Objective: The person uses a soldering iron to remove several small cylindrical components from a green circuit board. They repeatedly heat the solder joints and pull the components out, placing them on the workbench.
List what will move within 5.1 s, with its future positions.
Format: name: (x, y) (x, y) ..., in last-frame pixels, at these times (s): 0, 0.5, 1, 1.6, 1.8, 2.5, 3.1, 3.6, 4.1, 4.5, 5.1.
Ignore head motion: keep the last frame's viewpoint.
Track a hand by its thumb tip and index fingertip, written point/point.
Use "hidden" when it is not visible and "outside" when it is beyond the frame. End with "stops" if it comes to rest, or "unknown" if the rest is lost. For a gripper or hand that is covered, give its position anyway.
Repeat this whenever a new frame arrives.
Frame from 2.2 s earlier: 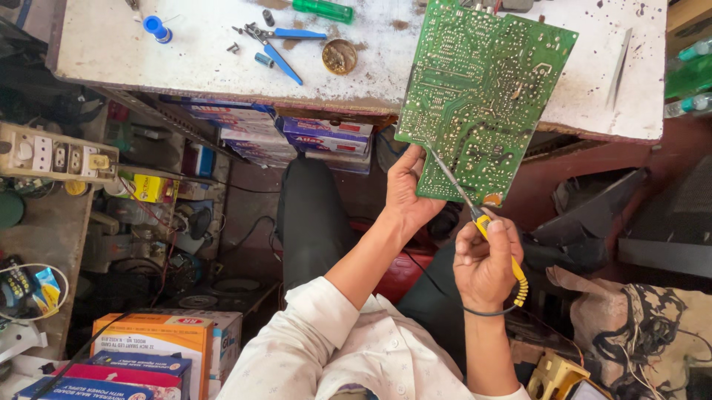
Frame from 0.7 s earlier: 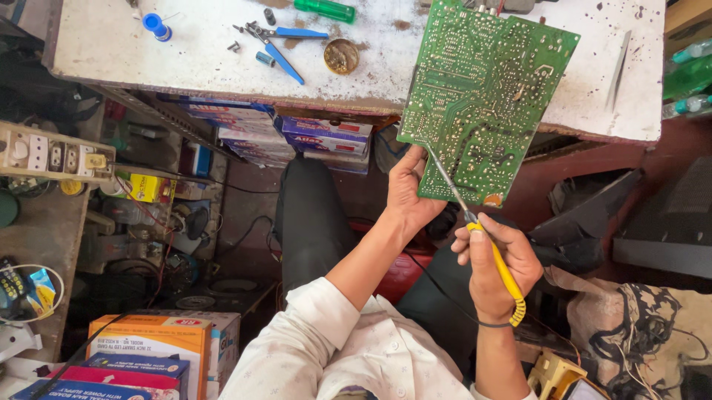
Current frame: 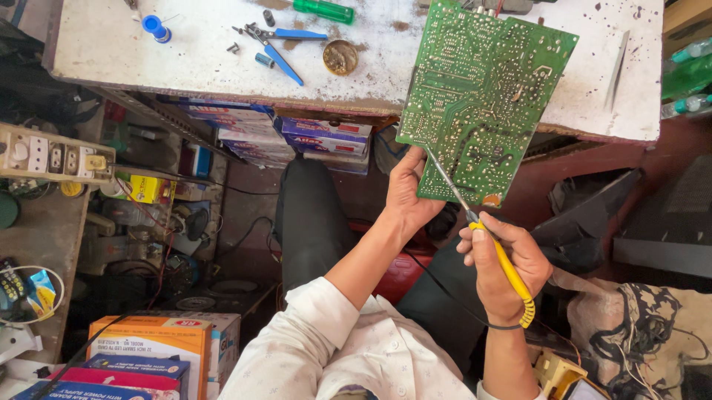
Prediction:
green circuit board: (485, 102) (486, 103) (477, 99) (491, 86) (492, 83) (488, 83) (491, 85) (491, 93) (526, 102) (535, 113) (562, 130)
yellow soldering iron: (479, 230) (503, 228) (495, 194) (518, 184) (520, 182) (516, 185) (520, 186) (521, 190) (584, 221) (605, 246) (579, 249)
small dark blue capacitor: hidden hidden hidden (368, 143) (343, 139) (317, 139) (321, 139) (226, 73) (272, 66) stops
left hand: (418, 141)/(440, 132) (419, 140)/(431, 130) (421, 143)/(429, 137) (385, 142)/(381, 122) (367, 139)/(351, 117) (324, 129)/(347, 122) (328, 127)/(347, 124) (250, 73)/(238, 58) (435, 178)/(429, 148) (553, 222)/(524, 151) (569, 238)/(524, 157)
right hand: (481, 233)/(485, 217) (508, 236)/(510, 219) (460, 199)/(474, 189) (466, 190)/(494, 185) (468, 184)/(497, 183) (466, 192)/(495, 186) (469, 192)/(497, 187) (468, 197)/(501, 191) (525, 211)/(563, 216) (549, 239)/(588, 242) (538, 249)/(572, 253)

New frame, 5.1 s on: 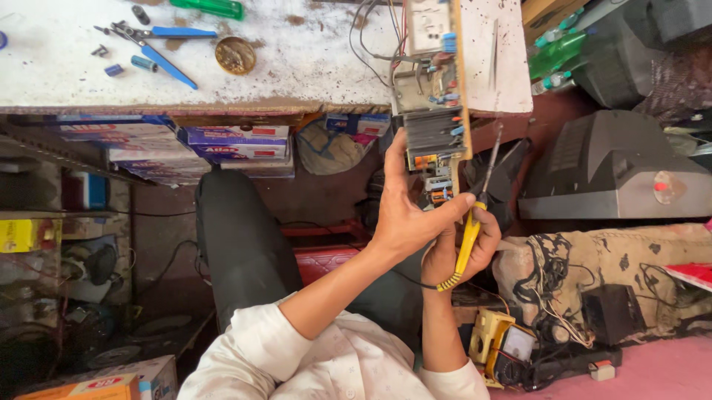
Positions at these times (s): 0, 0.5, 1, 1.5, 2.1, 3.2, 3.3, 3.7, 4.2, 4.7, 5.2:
green circuit board: (443, 100) (375, 88) (372, 87) (371, 92) (377, 90) stops
yellow soldering iron: (478, 208) (441, 183) (454, 201) (416, 214) (413, 206) (416, 207) (422, 206) (417, 202) stops
left hand: (465, 200)/(415, 130) (364, 160)/(356, 136) (338, 152)/(346, 142) (350, 148)/(352, 140) (357, 150)/(358, 139) (361, 154)/(357, 137) (361, 155)/(356, 138) (355, 152)/(354, 142) (350, 148)/(356, 139) stops
right hand: (446, 216)/(474, 212) (397, 188)/(428, 184) (465, 213)/(459, 188) (418, 219)/(418, 202) (413, 208)/(413, 191) (419, 208)/(418, 192) (425, 208)/(424, 192) (425, 203)/(420, 190) stops

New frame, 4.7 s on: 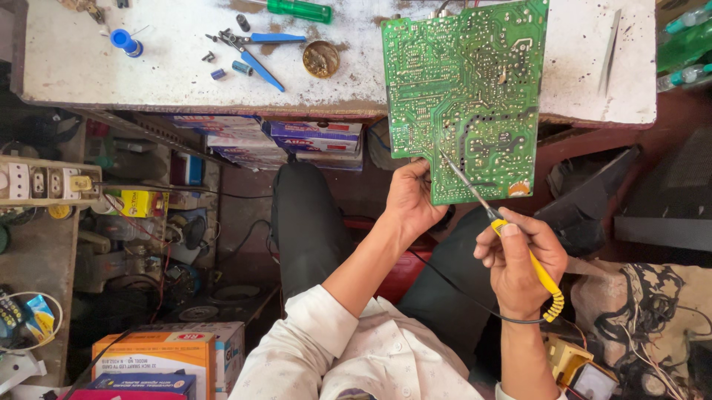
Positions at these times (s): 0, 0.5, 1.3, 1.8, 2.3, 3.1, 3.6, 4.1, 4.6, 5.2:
green circuit board: (467, 98) (463, 97) (466, 97) (466, 99) (466, 99) (463, 97) (475, 96) (471, 99) (479, 108) (466, 122)
yellow soldering iron: (501, 227) (495, 228) (481, 231) (478, 234) (478, 233) (487, 200) (521, 185) (515, 186) (522, 208) (598, 169)
small black capacitor: hidden hidden hidden hidden hidden hidden (239, 95) (219, 43) (228, 61) (228, 61)
left hand: (430, 157)/(439, 149) (430, 159)/(442, 152) (432, 160)/(438, 153) (440, 167)/(441, 154) (441, 167)/(441, 155) (427, 158)/(428, 148) (244, 106)/(244, 101) (228, 38)/(218, 24) (426, 168)/(407, 129) (436, 175)/(424, 136)
right hand: (511, 227)/(505, 214) (505, 229)/(500, 215) (476, 237)/(482, 221) (474, 240)/(481, 223) (475, 238)/(481, 222) (464, 204)/(474, 197) (477, 201)/(499, 192) (466, 194)/(494, 185) (466, 213)/(506, 202) (609, 173)/(604, 155)

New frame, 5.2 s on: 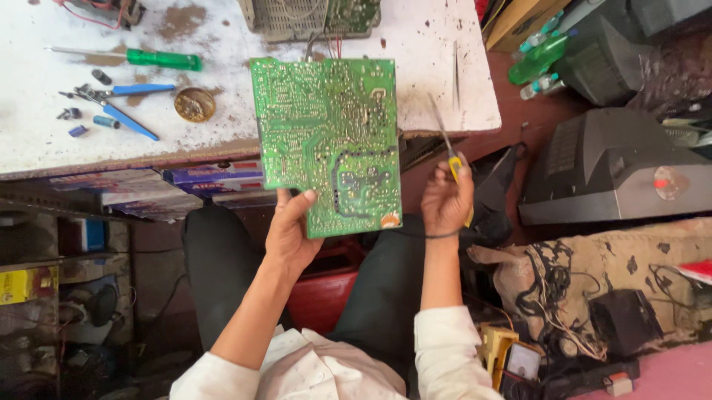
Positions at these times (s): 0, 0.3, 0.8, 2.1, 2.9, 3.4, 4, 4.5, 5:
green circuit board: (330, 144) (334, 158) (415, 167) (315, 133) (317, 83) (322, 88) stops
yellow soldering iron: (456, 167) (477, 190) (470, 215) (439, 195) (427, 220) (399, 210) (395, 207) (392, 212) (387, 216)
left hand: (312, 197)/(298, 163) (330, 225)/(291, 184) (397, 231)/(365, 196) (300, 213)/(307, 192) (293, 157)/(307, 146) (298, 150)/(319, 146) (301, 151)/(322, 148) stops
right hand: (464, 169)/(458, 155) (500, 200)/(481, 179) (435, 230)/(474, 218) (423, 208)/(440, 194) (444, 242)/(438, 209) (411, 213)/(401, 201) (407, 208)/(398, 198) (403, 213)/(395, 204) (396, 220)/(389, 207)

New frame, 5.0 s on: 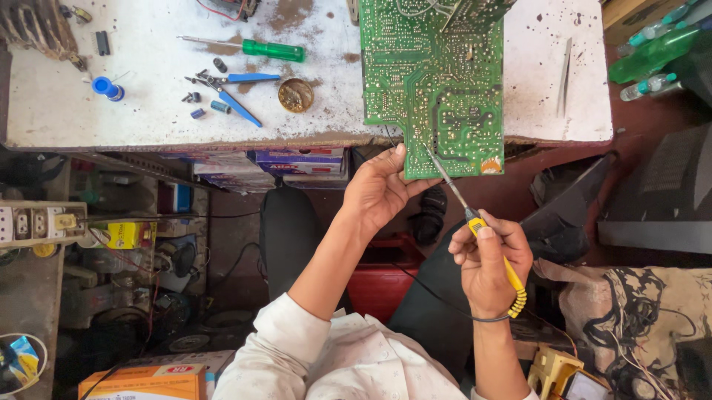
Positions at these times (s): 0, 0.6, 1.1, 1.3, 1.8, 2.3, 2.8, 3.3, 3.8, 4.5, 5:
yellow soldering iron: (478, 226) (484, 226) (483, 220) (485, 220) (480, 223) (483, 222) (483, 225) (481, 225) (479, 223) (480, 211) (553, 173)
small dark capacitor with silver stripe: hidden hidden hidden hidden hidden hidden hidden hidden hidden (366, 177) (316, 160)
left hand: (401, 146)/(420, 144) (398, 145)/(418, 141) (404, 143)/(422, 139) (405, 145)/(419, 139) (410, 147)/(421, 140) (408, 149)/(420, 141) (411, 150)/(421, 140) (407, 153)/(418, 141) (409, 157)/(421, 147) (354, 177)/(356, 166) (312, 169)/(310, 153)
right hand: (487, 232)/(482, 216) (495, 232)/(490, 216) (501, 222)/(487, 212) (503, 222)/(487, 213) (496, 227)/(485, 216) (501, 225)/(487, 215) (499, 227)/(487, 215) (498, 228)/(486, 215) (496, 226)/(483, 216) (499, 210)/(478, 211) (574, 173)/(549, 185)

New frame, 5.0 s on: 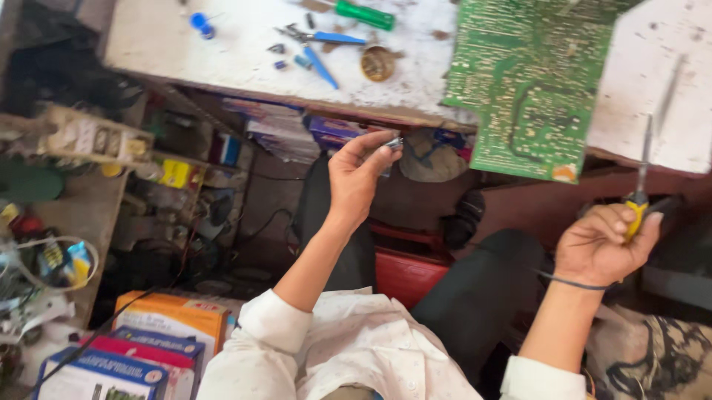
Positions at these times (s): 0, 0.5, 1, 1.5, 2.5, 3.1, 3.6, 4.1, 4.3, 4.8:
green circuit board: (530, 80) (530, 80) (530, 80) (530, 80) (544, 94) stops
yellow soldering iron: (635, 211) (638, 217) (647, 241) (657, 252) (613, 278) (578, 271) (565, 251) (562, 248) (561, 246) (561, 253)
small dark capacitor with silver stripe: (394, 143) (377, 135) (358, 122) (303, 47) (309, 61) stops
left hand: (389, 150)/(389, 135) (371, 143)/(363, 115) (353, 129)/(341, 103) (307, 50)/(297, 26) (472, 159)/(490, 163) (483, 157)/(501, 159) (474, 148)/(500, 158) stops
right hand: (659, 216)/(627, 223) (659, 224)/(633, 223) (664, 238)/(640, 241) (668, 258)/(644, 256) (643, 290)/(620, 274) (600, 282)/(584, 263) (585, 258)/(569, 243) (581, 255)/(564, 244) (581, 251)/(563, 246) (580, 258)/(564, 247)

